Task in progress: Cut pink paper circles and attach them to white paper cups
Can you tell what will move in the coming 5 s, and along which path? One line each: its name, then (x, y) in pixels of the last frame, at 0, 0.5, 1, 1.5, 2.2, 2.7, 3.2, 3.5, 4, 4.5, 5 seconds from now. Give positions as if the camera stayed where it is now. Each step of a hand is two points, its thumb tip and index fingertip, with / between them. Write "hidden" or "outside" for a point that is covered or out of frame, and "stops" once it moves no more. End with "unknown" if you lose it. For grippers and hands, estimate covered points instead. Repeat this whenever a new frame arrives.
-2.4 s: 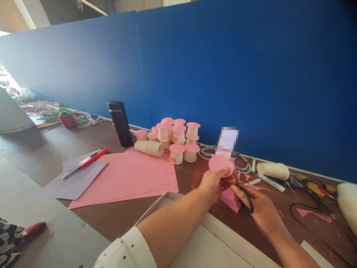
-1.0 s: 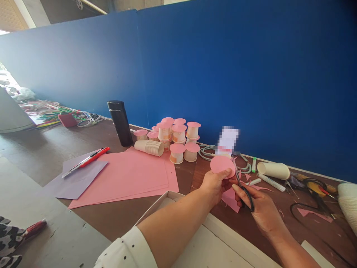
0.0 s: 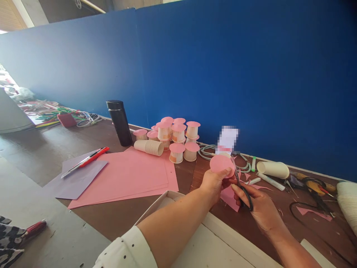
left hand: (231, 168)/(230, 169) (231, 168)/(229, 168) (230, 168)/(229, 168) (230, 167)/(227, 167) (232, 167)/(229, 170) (231, 167)/(229, 169) (230, 167)/(229, 168) (231, 168)/(230, 169) (231, 169)/(229, 170) (232, 168)/(230, 171) (225, 163)/(223, 163)
right hand: (231, 188)/(228, 183) (231, 188)/(229, 185) (231, 188)/(229, 184) (231, 189)/(228, 182) (232, 186)/(228, 185) (231, 189)/(228, 183) (231, 188)/(229, 182) (230, 187)/(228, 181) (232, 186)/(229, 185) (232, 186)/(229, 187) (237, 183)/(234, 182)

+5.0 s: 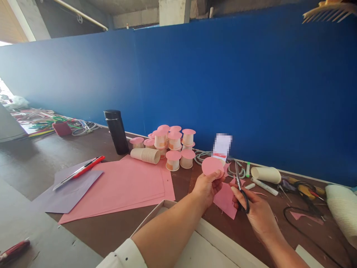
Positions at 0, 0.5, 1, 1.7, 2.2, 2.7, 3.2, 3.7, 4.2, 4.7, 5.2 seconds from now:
pink paper circle: (213, 167) (202, 159) (216, 162) (210, 154) (220, 161) (225, 166) stops
black-handled scissors: (241, 191) (238, 190) (242, 189) (230, 195) stops
left hand: (220, 170)/(218, 169) (207, 162)/(207, 163) (220, 167)/(215, 168) (210, 162)/(207, 163) (221, 168)/(215, 172) (228, 173)/(219, 177) (229, 176)/(220, 179) stops
right hand: (231, 189)/(229, 188) (230, 190)/(227, 189) (233, 190)/(230, 181) (223, 198)/(217, 190) (221, 202)/(217, 194) (223, 197)/(218, 190) stops

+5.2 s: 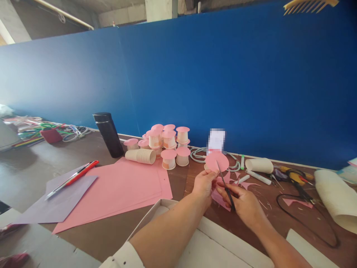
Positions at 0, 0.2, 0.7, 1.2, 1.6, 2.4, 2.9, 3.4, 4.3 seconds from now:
pink paper circle: (217, 162) (211, 159) (216, 158) (203, 153) (203, 153) (224, 188) (218, 190) stops
black-handled scissors: (226, 188) (224, 188) (251, 180) (252, 199) (251, 200) (254, 207) (254, 207) (254, 207) hidden
white glue pen: (243, 179) (243, 179) (243, 179) (243, 179) (243, 179) (243, 179) (247, 185) (261, 170) (249, 181)
cut-up pink paper scrap: (216, 193) (216, 193) (216, 193) (216, 193) (227, 188) (228, 198) stops
left hand: (221, 169)/(215, 175) (215, 165)/(209, 171) (215, 165)/(211, 167) (201, 161)/(200, 161) (201, 160)/(200, 161) (220, 188)/(214, 190) (210, 189)/(204, 195) (211, 166)/(213, 170) (231, 189)/(229, 195)
right hand: (218, 190)/(215, 184) (218, 193)/(216, 185) (241, 185)/(248, 177) (251, 202)/(268, 205) (255, 214)/(263, 212) (251, 177)/(246, 172) (247, 184)/(245, 185) (273, 178)/(269, 175) (235, 178)/(234, 189)

